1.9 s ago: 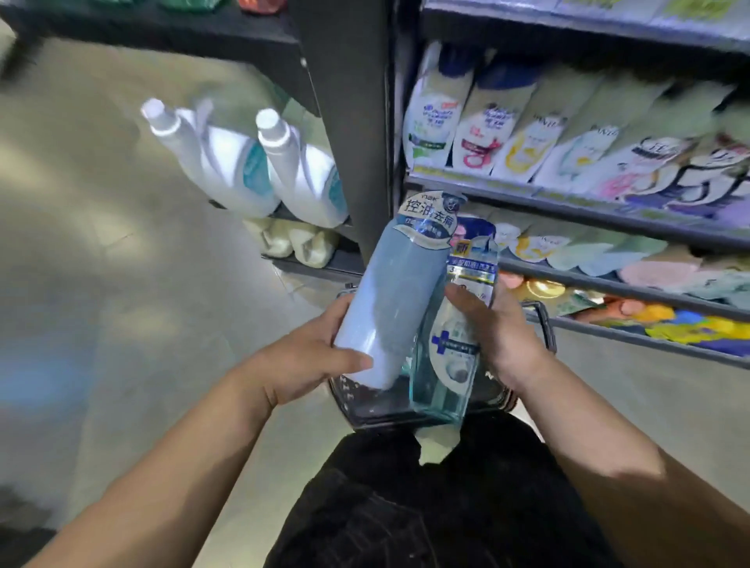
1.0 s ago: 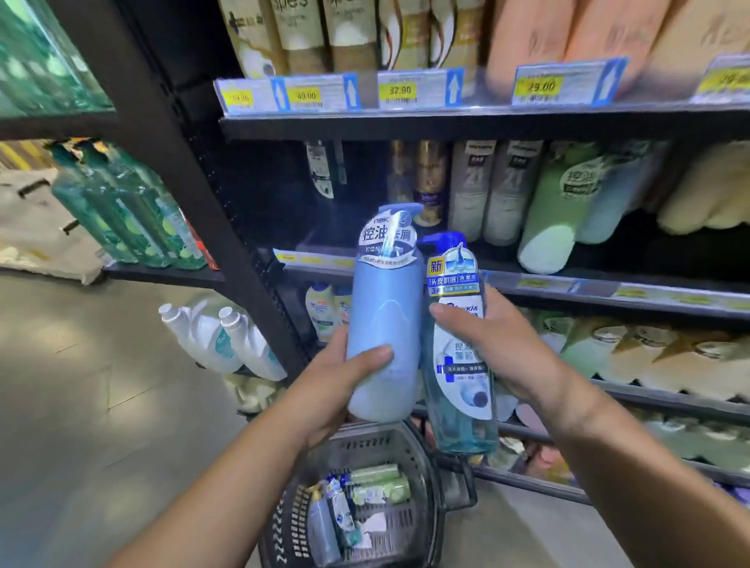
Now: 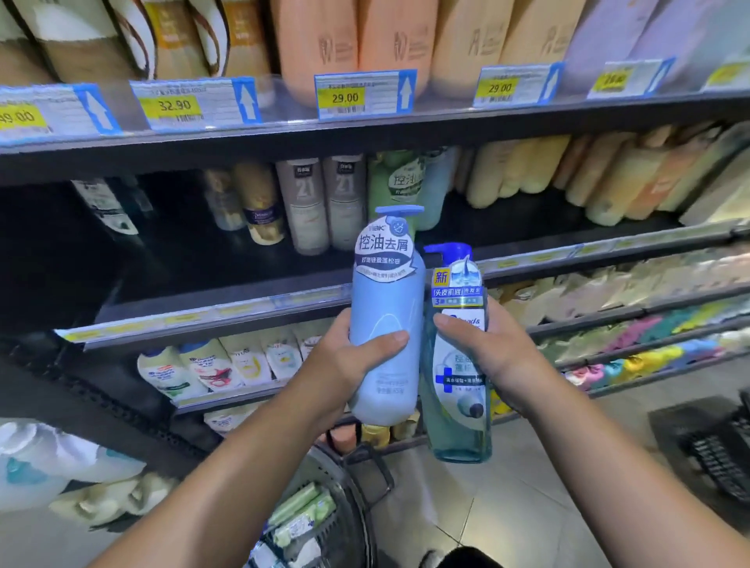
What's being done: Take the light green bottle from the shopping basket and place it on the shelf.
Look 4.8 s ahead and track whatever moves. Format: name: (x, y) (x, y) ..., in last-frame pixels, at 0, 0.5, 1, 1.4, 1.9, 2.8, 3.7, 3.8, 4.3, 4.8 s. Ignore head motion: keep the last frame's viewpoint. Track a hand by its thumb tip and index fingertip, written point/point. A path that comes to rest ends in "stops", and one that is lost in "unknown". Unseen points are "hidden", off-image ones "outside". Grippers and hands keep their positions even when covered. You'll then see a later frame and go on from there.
light blue pump bottle: (387, 319) (460, 270) (487, 225) (474, 206) (456, 207) (447, 198) (435, 191) (437, 192) (439, 210) (439, 210)
teal Head & Shoulders pump bottle: (457, 357) (542, 319) (597, 284) (592, 285) (594, 292) (587, 304) (584, 304) (584, 303) (546, 283) (399, 305)
left hand: (402, 341)/(393, 316) (500, 282)/(467, 266) (537, 239)/(482, 223) (521, 219)/(477, 201) (496, 224)/(458, 215) (477, 217)/(439, 226) (458, 223)/(434, 232) (459, 225)/(436, 233) (478, 305)/(471, 290) (409, 343)/(399, 330)
right hand: (435, 319)/(432, 303) (531, 279)/(520, 275) (583, 255)/(564, 249) (574, 255)/(562, 244) (575, 269)/(569, 256) (568, 279)/(557, 269) (571, 276)/(563, 270) (569, 275)/(563, 268) (527, 278)/(518, 259) (383, 290)/(379, 271)

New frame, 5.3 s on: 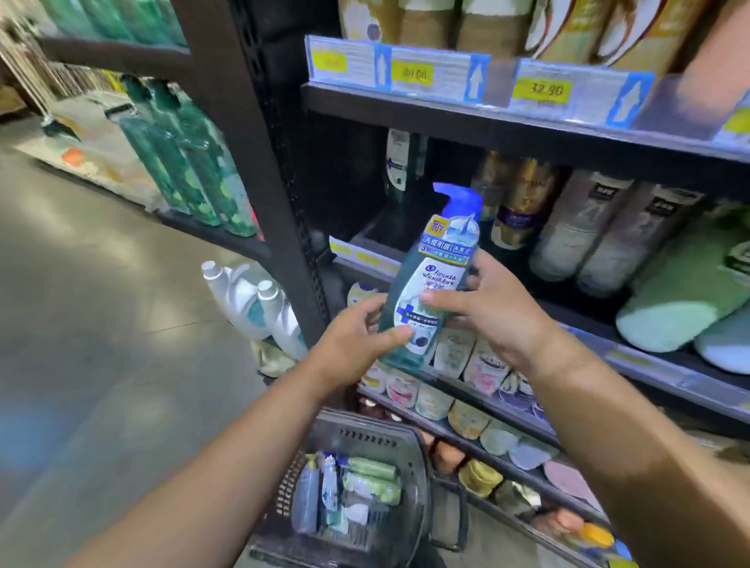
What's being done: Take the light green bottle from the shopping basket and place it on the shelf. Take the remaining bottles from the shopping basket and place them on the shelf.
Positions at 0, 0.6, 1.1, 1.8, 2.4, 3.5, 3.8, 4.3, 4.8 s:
teal Head & Shoulders pump bottle: (429, 281) (402, 196) (388, 195) (395, 176) (392, 162) (387, 172) (387, 172) (387, 172) hidden
left hand: (407, 326)/(407, 301) (382, 233)/(374, 216) (376, 232)/(372, 211) (370, 214)/(376, 202) (368, 213)/(373, 185) (381, 280)/(375, 245) (386, 308)/(376, 265) (352, 404)/(343, 358) (276, 461)/(279, 427)
right hand: (417, 296)/(425, 256) (389, 220)/(408, 184) (396, 229)/(403, 230) (392, 227)/(406, 209) (390, 207)/(403, 199) (398, 279)/(430, 264) (400, 319)/(431, 273) (387, 406)/(407, 361) (333, 473)/(354, 441)

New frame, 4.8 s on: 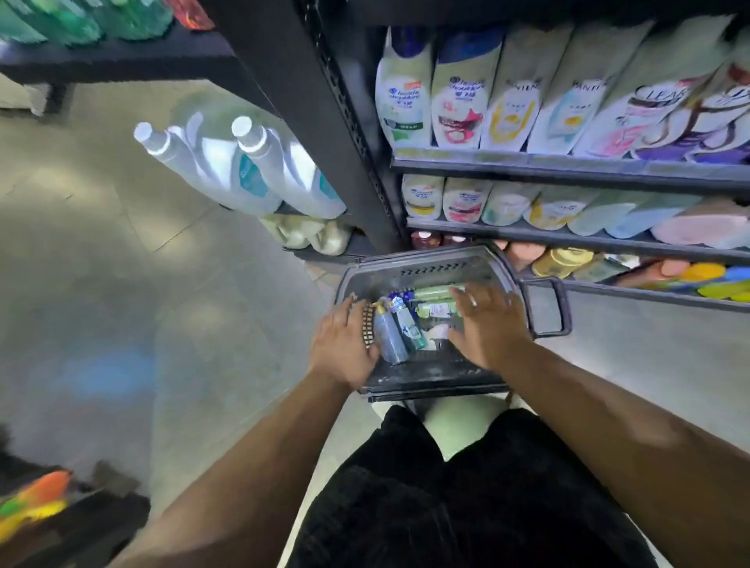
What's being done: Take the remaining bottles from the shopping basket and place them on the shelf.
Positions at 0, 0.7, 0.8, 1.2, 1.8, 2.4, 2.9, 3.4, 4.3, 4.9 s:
teal Head & Shoulders pump bottle: (408, 323) (408, 323) (408, 323) (401, 320) (394, 333) (372, 331) (368, 333) (368, 326) (325, 265) (689, 340)
gold and blue Pantene pump bottle: (388, 333) (388, 333) (388, 333) (388, 333) (388, 333) (390, 332) (399, 334) (406, 324) (503, 339) outside
left hand: (376, 336)/(358, 300) (377, 343)/(367, 328) (378, 340)/(369, 328) (378, 328)/(371, 324) (382, 326)/(381, 332) (378, 323)/(370, 325) (373, 322)/(364, 325) (377, 310)/(368, 309) (344, 211)/(364, 200) outside
right hand: (443, 324)/(452, 283) (404, 343)/(413, 329) (402, 342)/(411, 330) (399, 334)/(415, 322) (391, 350)/(394, 346) (390, 345)/(406, 333) (391, 345)/(398, 338) (405, 338)/(402, 333) (478, 379)/(463, 278) unknown

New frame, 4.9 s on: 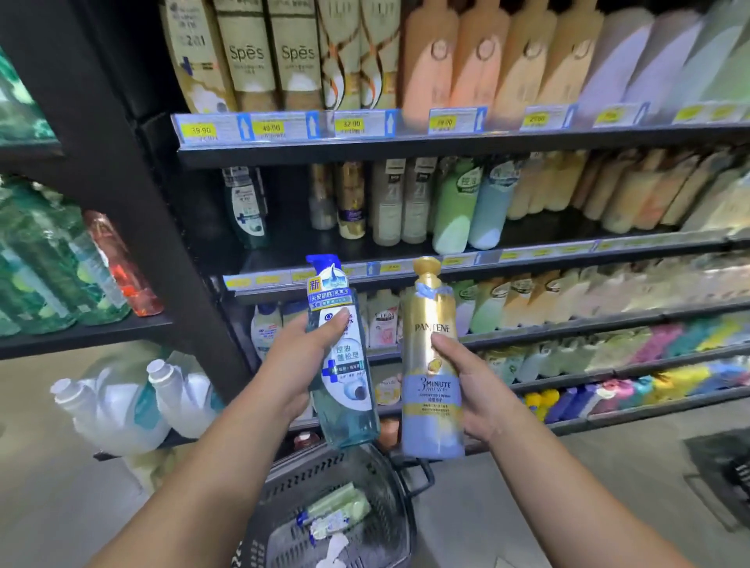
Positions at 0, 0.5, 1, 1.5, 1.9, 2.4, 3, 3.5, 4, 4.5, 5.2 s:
teal Head & Shoulders pump bottle: (339, 354) (443, 334) (369, 296) (287, 271) (279, 268) (287, 241) (275, 244) (273, 246) (263, 237) (254, 216) (263, 214)
gold and blue Pantene pump bottle: (430, 361) (523, 339) (433, 252) (336, 208) (336, 211) (329, 218) (326, 209) (326, 207) (318, 197) stops
left hand: (346, 314)/(351, 316) (430, 295)/(427, 299) (362, 264)/(361, 271) (286, 248)/(292, 255) (278, 249)/(280, 256) (282, 229)/(284, 233) (272, 234)/(274, 238) (271, 238)/(274, 243) (260, 226)/(262, 229) (254, 211)/(251, 211) (251, 228)/(244, 219)
right hand: (425, 341)/(408, 346) (504, 320)/(486, 318) (412, 270)/(420, 233) (333, 240)/(332, 192) (323, 227)/(341, 228) (322, 251)/(344, 256) (324, 232)/(342, 227) (333, 227)/(338, 230) (292, 237)/(290, 237) (284, 251)/(282, 231) (268, 249)/(275, 226)

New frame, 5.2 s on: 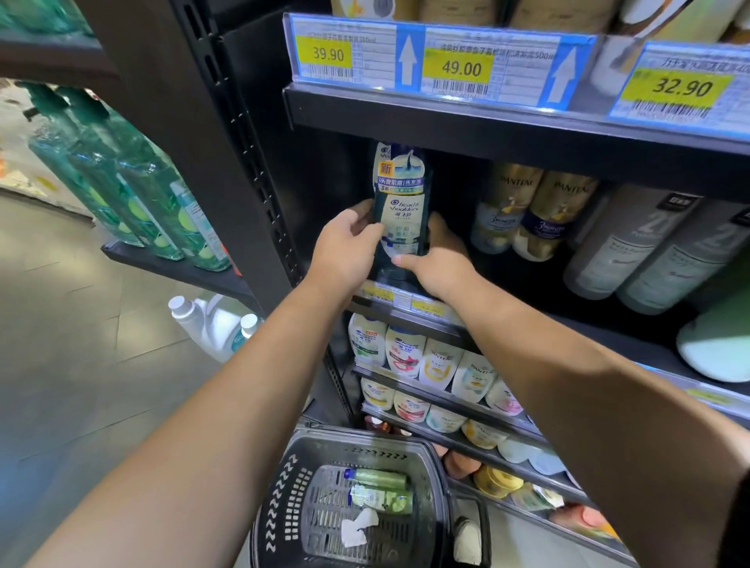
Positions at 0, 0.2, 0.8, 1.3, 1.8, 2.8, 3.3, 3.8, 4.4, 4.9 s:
teal Head & Shoulders pump bottle: (402, 211) (397, 199) (389, 190) (386, 187) (386, 197) stops
light green Head & Shoulders pump bottle: (380, 500) (380, 500) (380, 500) (380, 500) (380, 500) (380, 500) (380, 500) (380, 500) (375, 508) (356, 528)
left hand: (379, 224)/(377, 202) (375, 222)/(372, 210) (354, 202)/(361, 195) (354, 197)/(360, 194) (388, 250)/(388, 236) (349, 548)/(337, 491) (302, 559)/(292, 512) (319, 545)/(311, 522) (341, 540)/(335, 522) (336, 529)/(332, 528)
right hand: (395, 255)/(418, 219) (389, 245)/(412, 216) (387, 234)/(410, 205) (385, 232)/(406, 212) (418, 271)/(451, 259) (408, 543)/(427, 482) (359, 555)/(373, 512) (367, 521)/(374, 495) (375, 533)/(391, 504) (349, 546)/(356, 536)

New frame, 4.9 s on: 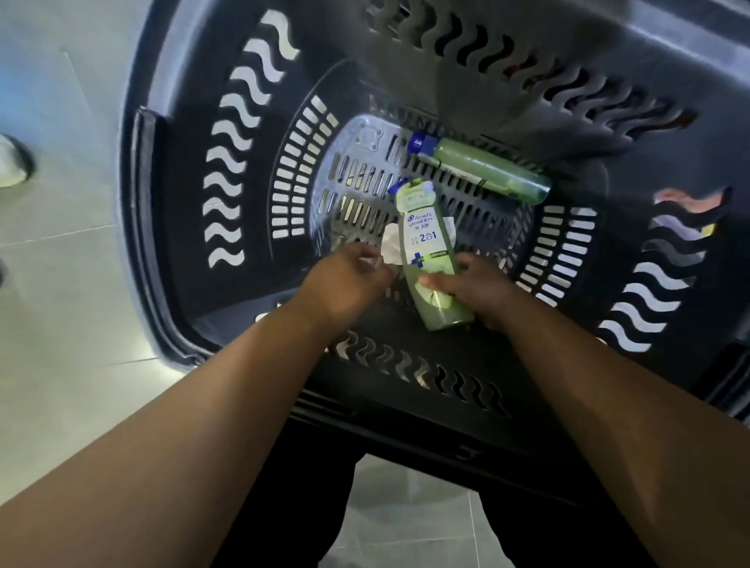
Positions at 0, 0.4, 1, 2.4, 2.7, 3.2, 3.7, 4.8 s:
light green Head & Shoulders pump bottle: (429, 255) (383, 255) (362, 224) hidden hidden hidden hidden hidden
light green Head & Shoulders pump bottle: (483, 167) (483, 167) (462, 169) hidden hidden hidden hidden hidden
left hand: (397, 259)/(384, 249) (388, 227)/(390, 232) (369, 197)/(367, 195) unknown
right hand: (413, 285)/(425, 267) (391, 292)/(413, 270) (476, 193)/(494, 167) unknown

